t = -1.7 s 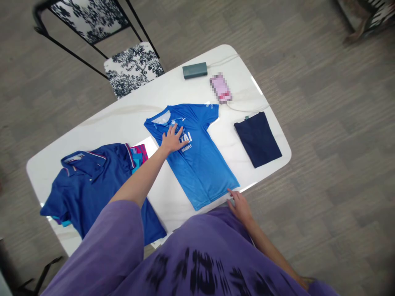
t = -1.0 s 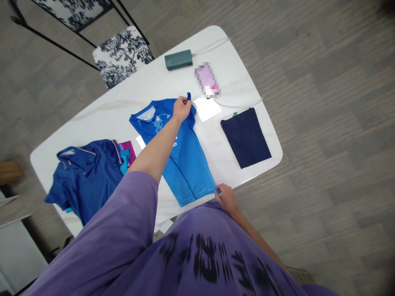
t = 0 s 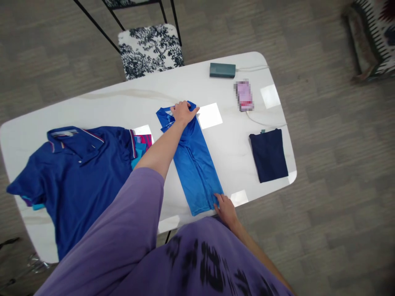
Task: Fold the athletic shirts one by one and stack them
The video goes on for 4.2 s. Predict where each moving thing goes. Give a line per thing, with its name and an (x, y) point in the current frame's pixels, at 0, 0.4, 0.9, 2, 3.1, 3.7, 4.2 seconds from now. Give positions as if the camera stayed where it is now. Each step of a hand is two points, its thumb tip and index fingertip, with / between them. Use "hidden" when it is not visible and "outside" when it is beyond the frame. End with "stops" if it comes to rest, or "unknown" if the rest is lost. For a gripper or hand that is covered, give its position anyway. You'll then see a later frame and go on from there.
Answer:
blue gradient athletic jersey: (193, 158) (193, 154) (193, 152) (194, 160) (191, 214) (191, 165) (192, 163)
left hand: (197, 109)/(191, 107) (196, 101)/(194, 100) (184, 126)/(177, 124) (185, 196)/(181, 198) outside/(183, 275) (180, 158)/(174, 148) (173, 148)/(165, 147)
right hand: (216, 204)/(214, 195) (217, 203)/(215, 194) (220, 204)/(218, 195) (224, 204)/(226, 204) (236, 274)/(229, 263) (195, 155)/(194, 143) (200, 142)/(205, 138)

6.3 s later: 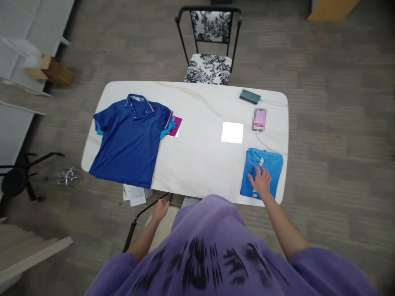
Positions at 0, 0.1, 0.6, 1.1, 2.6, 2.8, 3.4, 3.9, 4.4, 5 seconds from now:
dark blue polo shirt with striped trim: (131, 141) (131, 141) (135, 140) (132, 139) (197, 150) (197, 150) (195, 150) (194, 141) (193, 138) (194, 136)
right hand: (250, 174)/(255, 166) (245, 175)/(247, 167) (171, 151)/(173, 151) (154, 122)/(157, 123) unknown

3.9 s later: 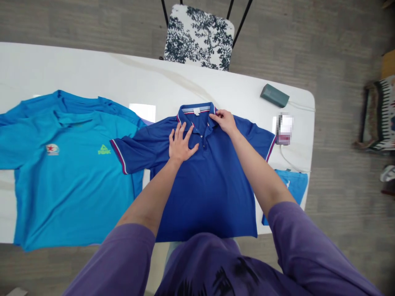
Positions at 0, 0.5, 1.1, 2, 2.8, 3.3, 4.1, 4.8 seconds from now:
dark blue polo shirt with striped trim: (204, 171) (204, 169) (205, 166) (205, 166) (202, 175) (205, 175) (214, 189) (224, 181)
left hand: (197, 145)/(192, 126) (198, 143)/(193, 125) (199, 142)/(194, 125) (206, 128)/(194, 104) (113, 148)/(107, 148) (116, 153)/(110, 153) (153, 134)/(147, 135) (201, 157)/(195, 142)
right hand: (209, 113)/(216, 118) (217, 113)/(216, 105) (209, 117)/(211, 105) (206, 120)/(212, 102) (179, 239)/(180, 242) (137, 257)/(146, 254) (164, 281)/(158, 277) (198, 248)/(198, 240)

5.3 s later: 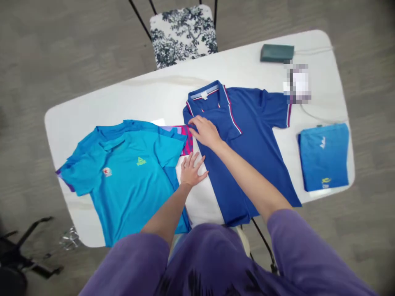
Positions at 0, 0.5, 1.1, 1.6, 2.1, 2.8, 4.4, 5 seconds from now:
dark blue polo shirt with striped trim: (242, 155) (229, 147) (231, 146) (234, 149) (235, 150) (236, 150) (274, 161) (252, 161)
left hand: (207, 171)/(204, 156) (203, 169)/(201, 155) (203, 169)/(201, 155) (203, 169)/(201, 155) (204, 169)/(202, 155) (205, 170)/(201, 154) (299, 112)/(293, 107) (239, 112)/(227, 110)
right hand: (191, 130)/(189, 125) (191, 111)/(195, 111) (194, 104)/(201, 102) (222, 109)/(229, 107) unknown

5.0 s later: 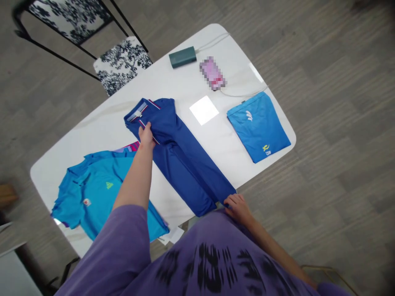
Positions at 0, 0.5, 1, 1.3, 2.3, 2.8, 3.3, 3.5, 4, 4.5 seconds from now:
dark blue polo shirt with striped trim: (180, 156) (175, 159) (175, 156) (174, 153) (174, 162) (176, 173) (164, 209) (163, 213) (164, 246) (154, 173)
left hand: (152, 121)/(149, 121) (143, 130)/(134, 127) (165, 106)/(162, 106) (154, 101)/(152, 100) (150, 148)/(135, 143) (196, 225)/(194, 230) unknown
right hand: (227, 208)/(223, 208) (221, 208)/(216, 207) (215, 184)/(215, 181) (216, 183)/(216, 181) (222, 187)/(224, 181) unknown

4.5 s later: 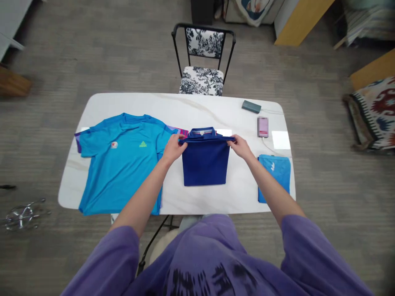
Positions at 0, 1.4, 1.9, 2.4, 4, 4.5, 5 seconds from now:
dark blue polo shirt with striped trim: (206, 160) (205, 154) (204, 176) (202, 191) (278, 178) (275, 176) (275, 176)
left hand: (186, 145)/(184, 139) (195, 169)/(190, 167) (193, 200)/(190, 202) (196, 217)/(191, 216) unknown
right hand: (228, 143)/(229, 140) (223, 173)/(226, 173) (223, 199)/(226, 197) (217, 217)/(219, 216) (303, 198)/(307, 188) (275, 186)/(281, 174) (244, 174)/(246, 173)

